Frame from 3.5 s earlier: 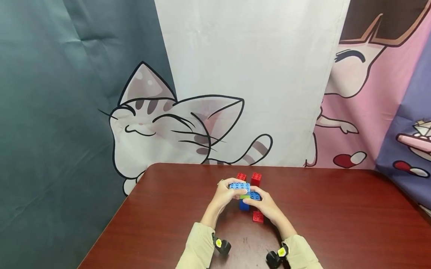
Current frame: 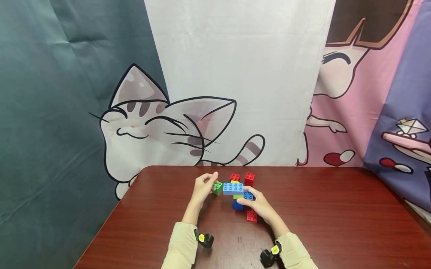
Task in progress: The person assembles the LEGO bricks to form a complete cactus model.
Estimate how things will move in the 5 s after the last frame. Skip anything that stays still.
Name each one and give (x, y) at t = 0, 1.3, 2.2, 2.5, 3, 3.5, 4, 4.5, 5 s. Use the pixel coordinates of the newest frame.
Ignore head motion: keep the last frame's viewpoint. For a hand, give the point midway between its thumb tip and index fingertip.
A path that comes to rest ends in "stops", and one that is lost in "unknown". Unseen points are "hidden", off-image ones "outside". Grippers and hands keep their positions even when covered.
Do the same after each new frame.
left hand: (217, 177) (215, 184) (217, 187) (218, 187) (220, 183) (223, 184) (230, 184) stops

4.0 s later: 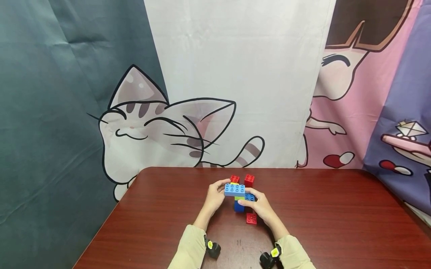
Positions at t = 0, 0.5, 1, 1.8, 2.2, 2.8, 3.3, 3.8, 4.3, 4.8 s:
yellow square LEGO block: (234, 184) (234, 184) (234, 184) (234, 195) (232, 193) (230, 192) (228, 187) (223, 182) stops
left hand: (229, 186) (231, 188) (231, 188) (235, 192) (231, 192) (230, 194) (227, 187) (222, 180) (221, 177) (225, 178)

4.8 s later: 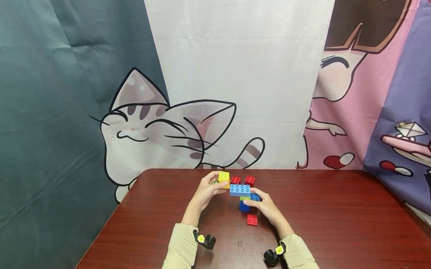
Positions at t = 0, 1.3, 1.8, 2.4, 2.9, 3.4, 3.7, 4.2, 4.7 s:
left hand: (226, 179) (230, 180) (232, 182) (232, 183) (232, 184) (232, 184) (232, 185) (232, 185) (235, 188)

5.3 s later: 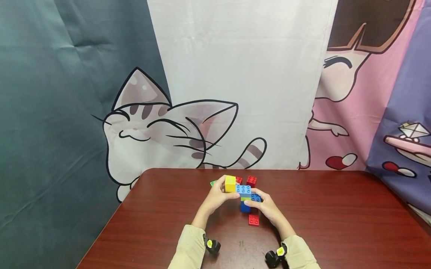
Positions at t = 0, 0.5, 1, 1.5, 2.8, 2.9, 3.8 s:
light blue long LEGO brick: (241, 190) (240, 190) (235, 188) stops
dark blue and lime LEGO assembly: (248, 203) (247, 203) (242, 201) stops
yellow square LEGO block: (230, 184) (229, 184) (224, 182) stops
flat red square LEGO brick: (254, 220) (254, 220) (254, 220) (254, 220) (253, 216) (253, 216) (255, 209)
left hand: (237, 188) (236, 187) (231, 184) stops
right hand: (245, 196) (245, 197) (247, 197) (251, 213) (251, 217) (250, 219) (252, 211)

